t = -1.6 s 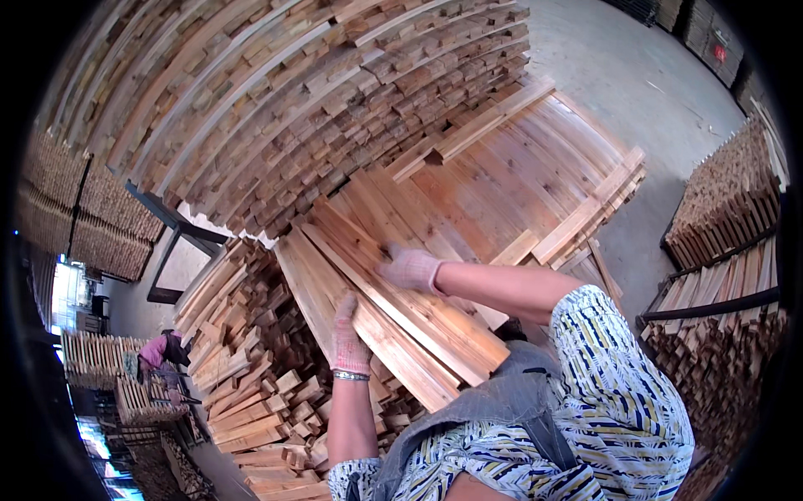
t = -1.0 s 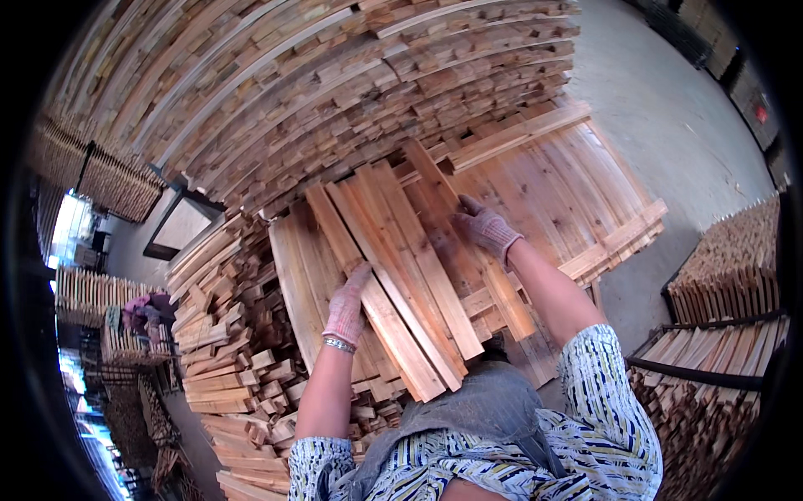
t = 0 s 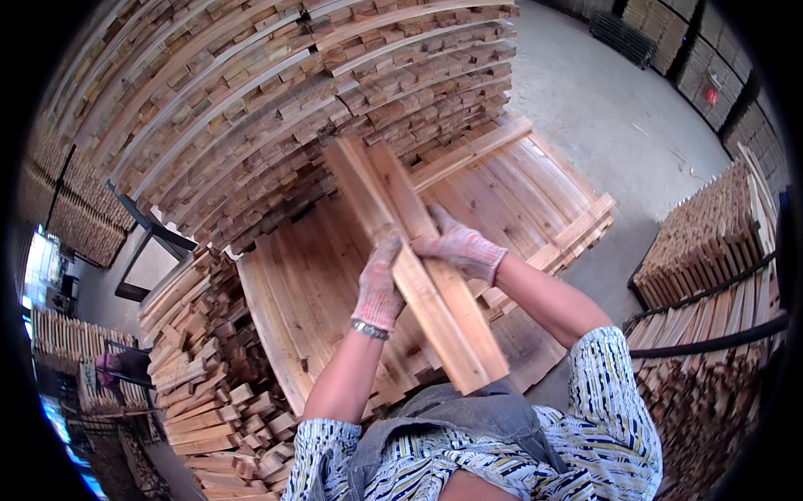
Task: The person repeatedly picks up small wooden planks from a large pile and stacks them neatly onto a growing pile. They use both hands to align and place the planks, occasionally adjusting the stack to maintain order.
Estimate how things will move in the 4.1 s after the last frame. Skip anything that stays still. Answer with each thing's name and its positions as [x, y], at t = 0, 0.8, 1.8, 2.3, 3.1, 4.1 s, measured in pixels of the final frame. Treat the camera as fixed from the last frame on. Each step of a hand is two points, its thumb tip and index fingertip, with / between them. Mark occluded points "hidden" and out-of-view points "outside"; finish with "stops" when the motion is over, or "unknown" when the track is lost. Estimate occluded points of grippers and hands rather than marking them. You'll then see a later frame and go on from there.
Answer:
bundle of wooden planks: [418, 263] [435, 253] [410, 266] [417, 261] stops
single wooden plank: hidden [489, 236] [489, 236] [489, 236] [489, 236] [489, 217]
small bunch of wooden planks: hidden [492, 190] [510, 212] [510, 212] [464, 228] [438, 250]
left hand: [392, 233]/[400, 229] [430, 231]/[423, 235] [376, 279]/[349, 262] stops
right hand: [409, 248]/[428, 205] [499, 219]/[497, 184] [390, 275]/[410, 235] [412, 247]/[417, 232] [453, 218]/[450, 212] [473, 217]/[473, 191]

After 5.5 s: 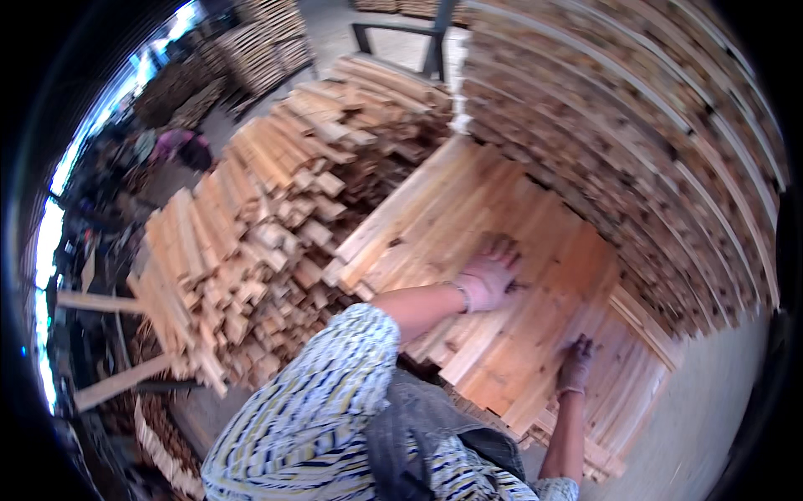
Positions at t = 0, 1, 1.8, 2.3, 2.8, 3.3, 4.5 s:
large bundle of pale wooden planks: hidden [318, 116] [299, 124] [309, 127] [315, 140] [335, 166] [334, 178]
left hand: [519, 287]/[516, 255] [300, 155]/[282, 148] [275, 132]/[289, 127] [317, 125]/[295, 127] [304, 153]/[288, 158] [325, 178]/[325, 182] [310, 185]/[328, 189]
right hand: [576, 336]/[583, 333] [390, 122]/[385, 142] [316, 139]/[346, 146] [347, 132]/[353, 143] [350, 153]/[370, 168] [371, 203]/[391, 219] [349, 165]/[351, 190]

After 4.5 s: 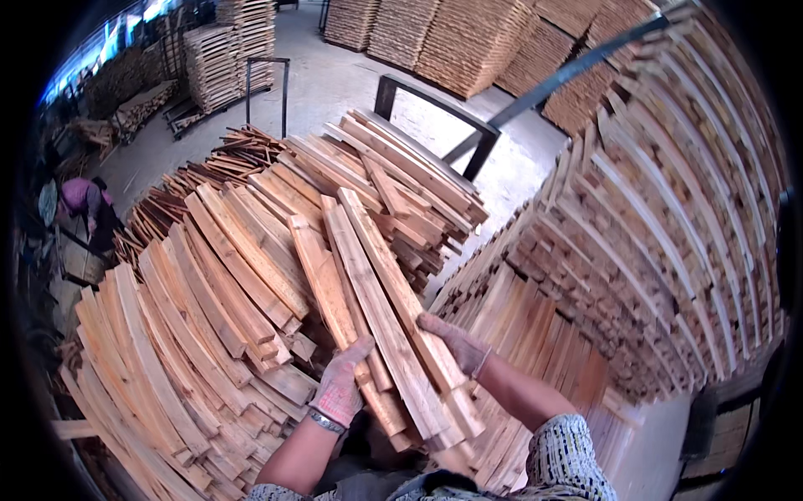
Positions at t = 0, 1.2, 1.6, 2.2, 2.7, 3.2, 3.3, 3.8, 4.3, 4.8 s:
large bundle of pale wooden planks: [383, 319] [613, 316] [590, 301] [568, 288] [567, 284] [563, 279] [567, 281] [564, 287] stops
small bunch of wooden planks: hidden hidden hidden [636, 425] [630, 464] [607, 456] [612, 459] [608, 458] [594, 446] [591, 442]
left hand: [366, 340]/[376, 334] [595, 385]/[600, 301] [593, 319]/[570, 266] [591, 312]/[570, 257] [589, 305]/[577, 252] [584, 304]/[569, 252] [586, 306]/[571, 254] [588, 307]/[573, 254] [579, 302]/[574, 255] [587, 310]/[573, 258]
right hand: [419, 317]/[396, 330] [577, 393]/[615, 336] [598, 345]/[612, 323] [607, 410]/[622, 406] [610, 451]/[616, 437] [585, 453]/[605, 443] [596, 451]/[605, 442] [594, 455]/[619, 441] [579, 440]/[599, 420] [584, 429]/[595, 419]

